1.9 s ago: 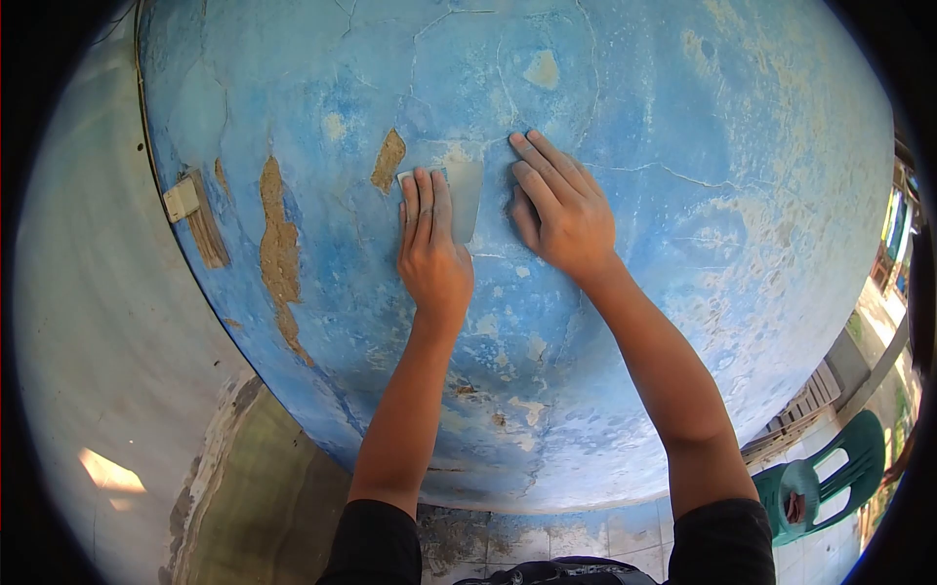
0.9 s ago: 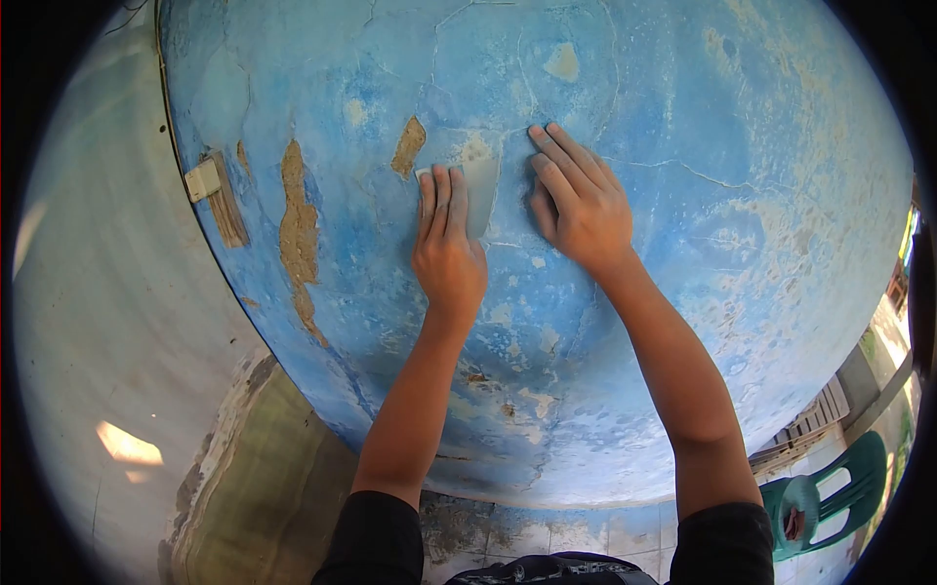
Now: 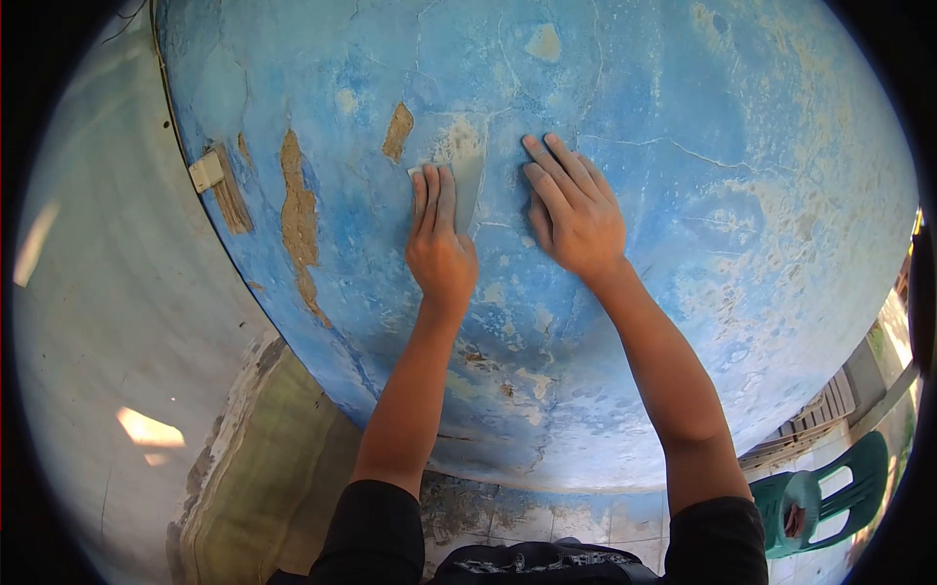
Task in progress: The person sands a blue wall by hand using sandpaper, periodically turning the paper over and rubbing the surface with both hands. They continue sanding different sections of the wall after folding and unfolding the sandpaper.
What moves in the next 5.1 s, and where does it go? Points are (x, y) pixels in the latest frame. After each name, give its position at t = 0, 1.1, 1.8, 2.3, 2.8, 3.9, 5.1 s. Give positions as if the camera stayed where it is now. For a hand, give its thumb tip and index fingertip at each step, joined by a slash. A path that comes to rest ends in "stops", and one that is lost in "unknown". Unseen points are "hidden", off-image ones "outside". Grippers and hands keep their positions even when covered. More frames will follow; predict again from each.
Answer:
folded piece of sandpaper: (455, 197) (451, 190) (446, 180) (450, 175) (448, 188) (392, 261) (340, 246)
left hand: (442, 219)/(444, 168) (439, 216)/(438, 167) (433, 207)/(434, 155) (433, 207)/(436, 149) (435, 219)/(432, 163) (402, 284)/(372, 254) (352, 271)/(322, 243)
right hand: (539, 195)/(533, 168) (542, 202)/(534, 178) (541, 200)/(534, 178) (540, 200)/(533, 179) (521, 238)/(512, 217) (476, 282)/(464, 278) (428, 280)/(417, 277)

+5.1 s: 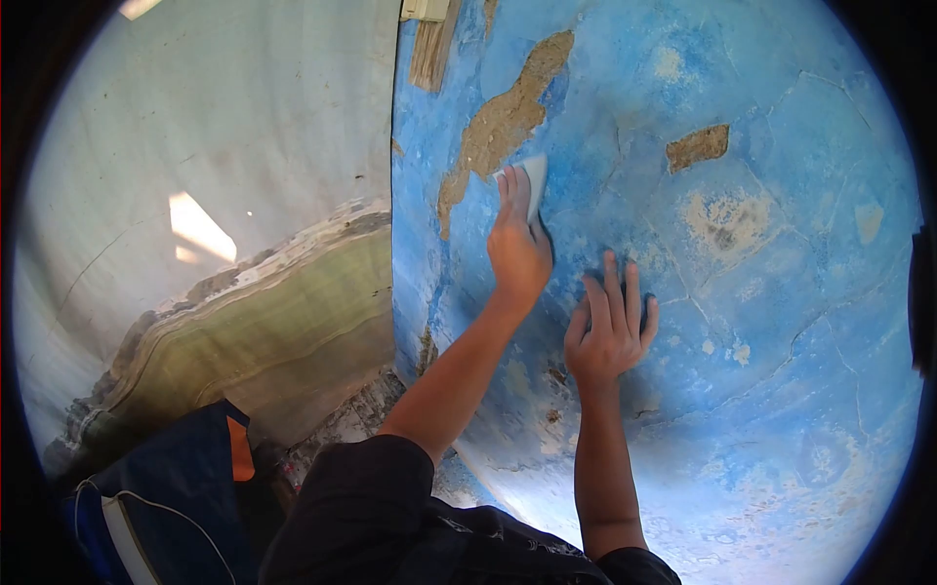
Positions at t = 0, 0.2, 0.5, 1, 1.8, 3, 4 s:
folded piece of sandpaper: (529, 184) (527, 247) (518, 254) (498, 235) (475, 204) (500, 252) (484, 224)
left hand: (521, 217)/(513, 167) (516, 267)/(516, 223) (508, 271)/(502, 225) (497, 255)/(487, 221) (482, 237)/(465, 194) (495, 267)/(482, 230) (490, 248)/(473, 217)
right hand: (596, 296)/(586, 282) (589, 295)/(580, 283) (582, 295)/(572, 283) (559, 290)/(552, 278) (559, 291)/(551, 282) (557, 297)/(551, 293) (556, 302)/(550, 301)

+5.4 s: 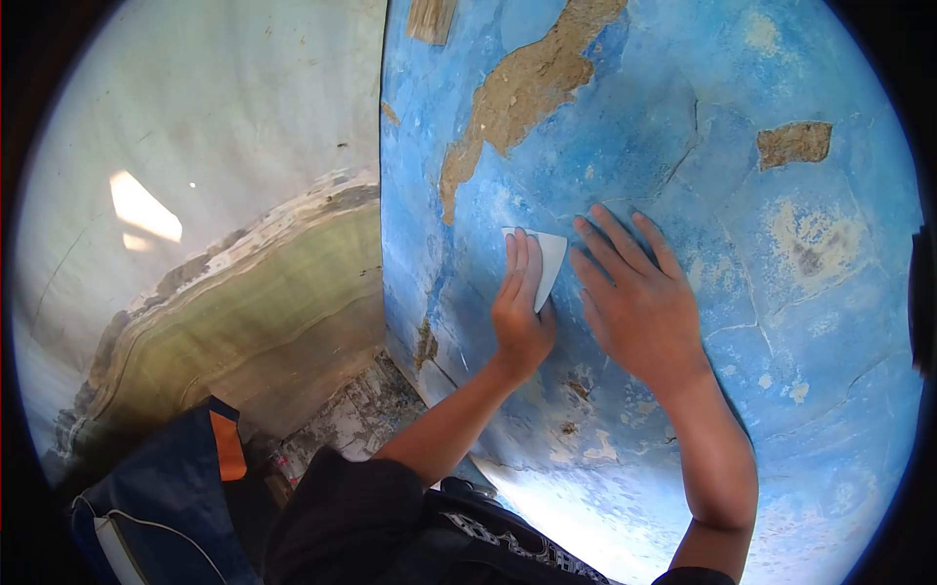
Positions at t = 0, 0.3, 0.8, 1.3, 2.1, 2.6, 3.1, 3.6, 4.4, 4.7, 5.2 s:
folded piece of sandpaper: (543, 263) (533, 244) (502, 203) (509, 214) (509, 209) (484, 292) (492, 324) (483, 319) (515, 238) (531, 251) (518, 235)
left hand: (529, 271)/(525, 228) (521, 264)/(512, 217) (507, 223)/(496, 186) (517, 231)/(502, 195) (511, 223)/(498, 187) (472, 289)/(494, 296) (493, 349)/(506, 317) (500, 325)/(483, 296) (515, 252)/(503, 219) (534, 269)/(526, 230) (523, 250)/(519, 217)
right hand: (594, 293)/(585, 258) (594, 299)/(588, 265) (597, 299)/(593, 269) (597, 302)/(592, 272) (595, 301)/(590, 277) (543, 337)/(542, 277) (525, 339)/(512, 320) (527, 360)/(524, 332) (585, 344)/(579, 286) stops

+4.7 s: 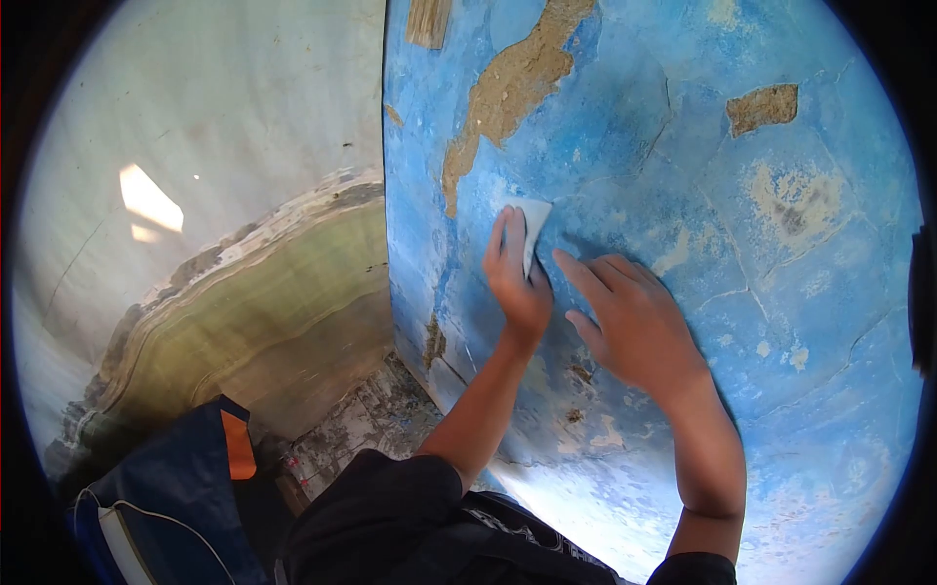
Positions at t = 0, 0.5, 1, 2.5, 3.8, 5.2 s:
folded piece of sandpaper: (529, 230) (516, 215) (500, 196) (534, 221) (516, 195) (470, 219)
left hand: (533, 247)/(522, 209) (521, 229)/(516, 198) (511, 216)/(506, 183) (530, 227)/(523, 202) (519, 219)/(513, 186) (477, 224)/(479, 212)
right hand: (579, 318)/(568, 255) (580, 318)/(568, 248) (601, 299)/(589, 238) (579, 279)/(574, 235) (586, 297)/(581, 249) (576, 278)/(580, 229)

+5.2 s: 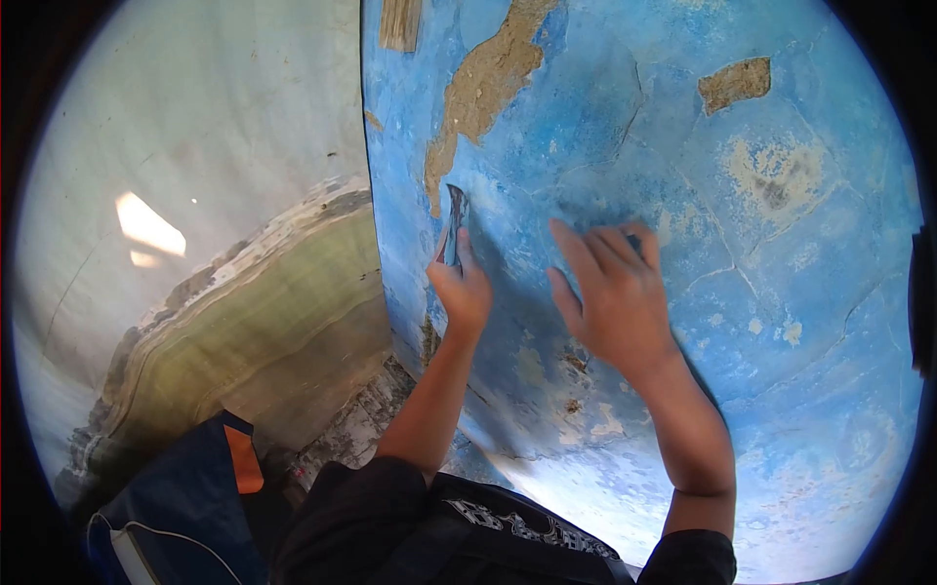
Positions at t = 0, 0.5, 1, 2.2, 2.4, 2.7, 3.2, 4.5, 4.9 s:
folded piece of sandpaper: (454, 224) (510, 217) (511, 207) (508, 201) (529, 218) (535, 221) (497, 212) (490, 208) (522, 251)
left hand: (461, 229)/(463, 216) (499, 250)/(491, 194) (499, 240)/(506, 188) (496, 236)/(493, 181) (512, 249)/(504, 195) (518, 248)/(509, 195) (503, 219)/(508, 187) (490, 214)/(487, 178) (510, 246)/(522, 217)
right hand: (560, 275)/(560, 226) (572, 288)/(569, 244) (567, 294)/(561, 252) (564, 315)/(557, 274) (564, 317)/(556, 274) (567, 323)/(557, 279) (569, 326)/(558, 286) (552, 283)/(539, 236) (549, 288)/(534, 238)

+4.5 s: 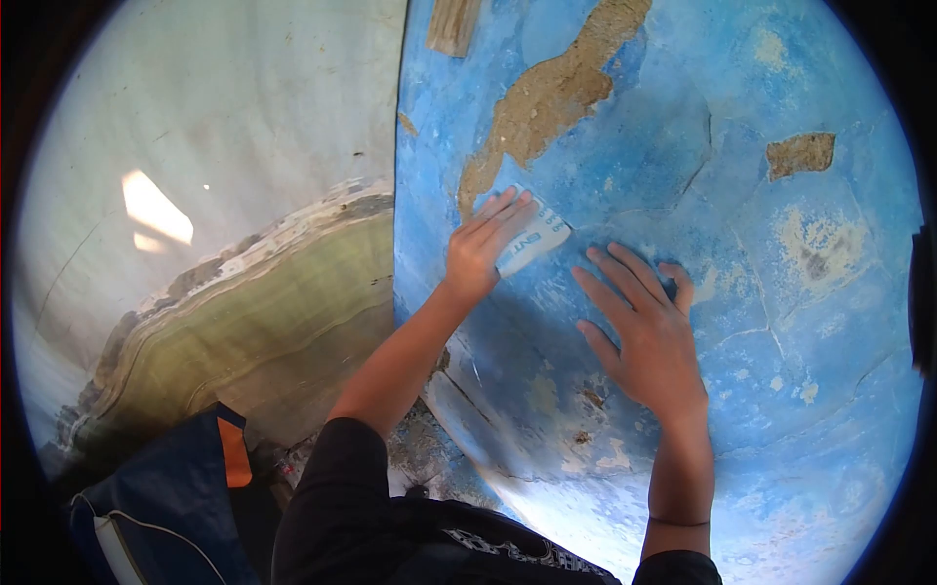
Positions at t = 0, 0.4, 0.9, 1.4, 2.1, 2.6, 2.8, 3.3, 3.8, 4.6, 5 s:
folded piece of sandpaper: (529, 235) (556, 283) (556, 270) (528, 204) (557, 256) (569, 272) (575, 294) (532, 244) (565, 288) (511, 276) (496, 342)
left hand: (527, 241)/(531, 204) (543, 276)/(561, 249) (550, 277)/(557, 237) (518, 243)/(512, 190) (537, 277)/(550, 231) (565, 293)/(561, 253) (570, 304)/(567, 267) (533, 284)/(526, 237) (547, 313)/(545, 263) (528, 295)/(530, 287) (485, 353)/(492, 331)
right hand: (590, 325)/(585, 276) (587, 329)/(580, 277) (587, 343)/(583, 285) (592, 348)/(586, 293) (592, 366)/(587, 312) (605, 352)/(608, 314) (604, 336)/(607, 303) (625, 322)/(620, 318) (622, 322)/(614, 326) (610, 325)/(608, 332) (520, 355)/(517, 338)

